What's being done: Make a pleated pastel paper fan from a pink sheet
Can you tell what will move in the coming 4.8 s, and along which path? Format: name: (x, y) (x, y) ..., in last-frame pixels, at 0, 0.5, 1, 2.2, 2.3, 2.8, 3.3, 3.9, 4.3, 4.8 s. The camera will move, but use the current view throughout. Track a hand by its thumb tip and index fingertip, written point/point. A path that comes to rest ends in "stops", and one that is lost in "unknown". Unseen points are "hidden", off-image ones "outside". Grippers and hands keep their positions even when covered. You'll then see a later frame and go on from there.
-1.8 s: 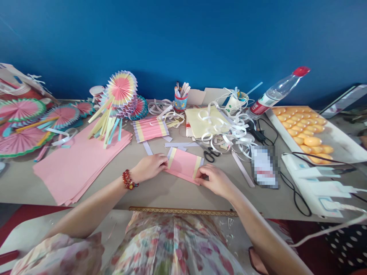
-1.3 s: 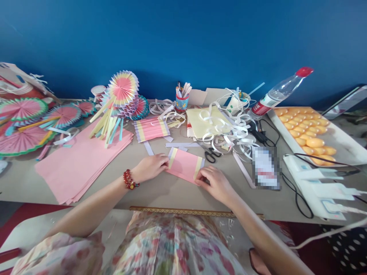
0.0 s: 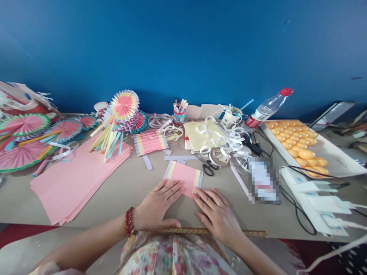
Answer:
left hand: (179, 227)/(184, 189) (172, 214)/(172, 180) (154, 192)/(156, 180) (169, 188)/(174, 183) (168, 189)/(173, 186) (169, 187)/(170, 187) (168, 182)/(167, 186) stops
right hand: (200, 212)/(192, 195) (203, 213)/(195, 194) (201, 197)/(197, 194) (196, 194)/(191, 191) (196, 195)/(191, 193) (194, 193)/(192, 194) (193, 186)/(195, 190) stops

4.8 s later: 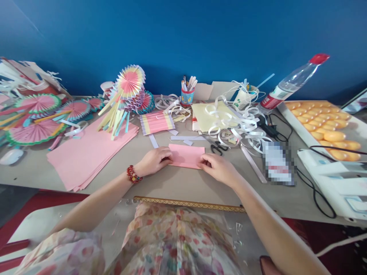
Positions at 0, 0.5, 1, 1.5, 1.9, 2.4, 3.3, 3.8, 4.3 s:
left hand: (173, 160)/(171, 163) (173, 160)/(171, 164) (173, 160)/(171, 164) (173, 160)/(171, 163) (173, 159)/(170, 163) (173, 160)/(170, 163) (171, 161)/(180, 160) (168, 163)/(183, 164) (163, 183)/(173, 163)
right hand: (199, 164)/(202, 167) (201, 164)/(202, 167) (200, 164)/(203, 166) (200, 164)/(202, 165) (200, 164)/(202, 165) (200, 163)/(201, 164) (200, 165)/(196, 164) (211, 169)/(196, 164) (217, 174)/(201, 166)

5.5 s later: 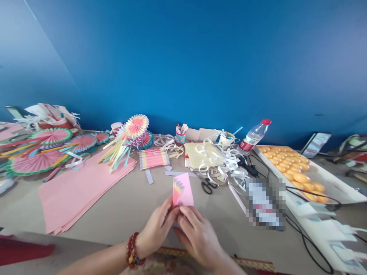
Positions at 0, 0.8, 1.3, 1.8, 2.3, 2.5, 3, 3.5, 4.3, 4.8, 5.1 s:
pink paper sheet with yellow and lilac striped edges: (182, 191) (181, 190) (177, 194) (180, 192) (176, 198) (176, 197) stops
left hand: (177, 209)/(181, 209) (169, 196)/(175, 192) (166, 200)/(172, 195) (163, 198)/(166, 197) (165, 205)/(164, 206) (164, 202)/(163, 205) (165, 199)/(163, 202) (165, 196)/(162, 200) (161, 195)/(160, 200) (162, 194)/(160, 199) (161, 193)/(160, 197)
right hand: (179, 226)/(175, 221) (190, 199)/(186, 197) (191, 202)/(188, 203) (196, 204)/(190, 202) (192, 209)/(190, 211) (191, 206)/(190, 210) (190, 204)/(191, 205) stops

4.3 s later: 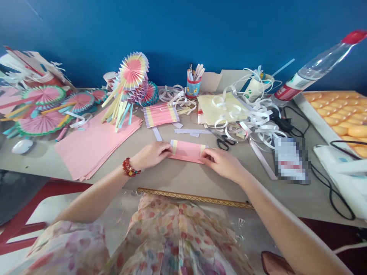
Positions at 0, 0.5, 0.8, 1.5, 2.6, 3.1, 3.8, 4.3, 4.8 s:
left hand: (172, 152)/(171, 156) (172, 150)/(171, 155) (171, 150)/(171, 153) (171, 151)/(170, 155) (171, 151)/(169, 154) (171, 151)/(170, 155) (169, 150)/(170, 151) (194, 192)/(198, 159) (187, 187)/(189, 154)
right hand: (201, 158)/(204, 161) (202, 157)/(203, 160) (202, 158)/(204, 160) (202, 158)/(204, 160) (206, 157)/(206, 161) (205, 158)/(205, 161) (206, 159)/(202, 160) (205, 166)/(197, 161) (200, 180)/(197, 159)

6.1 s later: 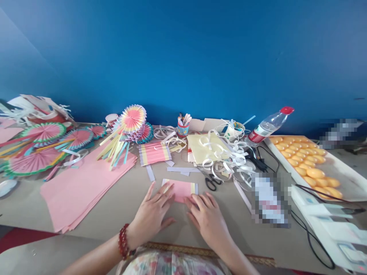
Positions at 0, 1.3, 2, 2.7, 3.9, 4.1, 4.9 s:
left hand: (177, 219)/(177, 196) (163, 214)/(169, 218) (169, 195)/(178, 190) (168, 199)/(169, 200) (167, 189)/(164, 192) stops
right hand: (189, 211)/(185, 201) (191, 203)/(187, 199) (194, 205)/(187, 194) (194, 204)/(191, 206) (191, 192)/(192, 194) stops

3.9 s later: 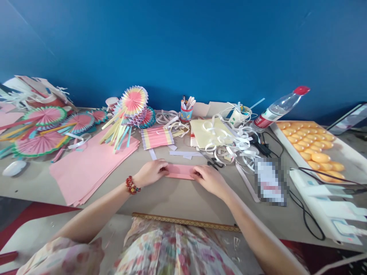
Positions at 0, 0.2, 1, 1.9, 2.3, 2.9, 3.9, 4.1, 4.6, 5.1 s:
left hand: (169, 171)/(166, 173) (170, 172)/(166, 175) (170, 172)/(166, 175) (167, 173)/(165, 176) (167, 173)/(165, 176) (169, 173)/(165, 176) (169, 173)/(166, 176) (169, 173)/(165, 176) (167, 173)/(173, 170) (166, 176)/(179, 175)

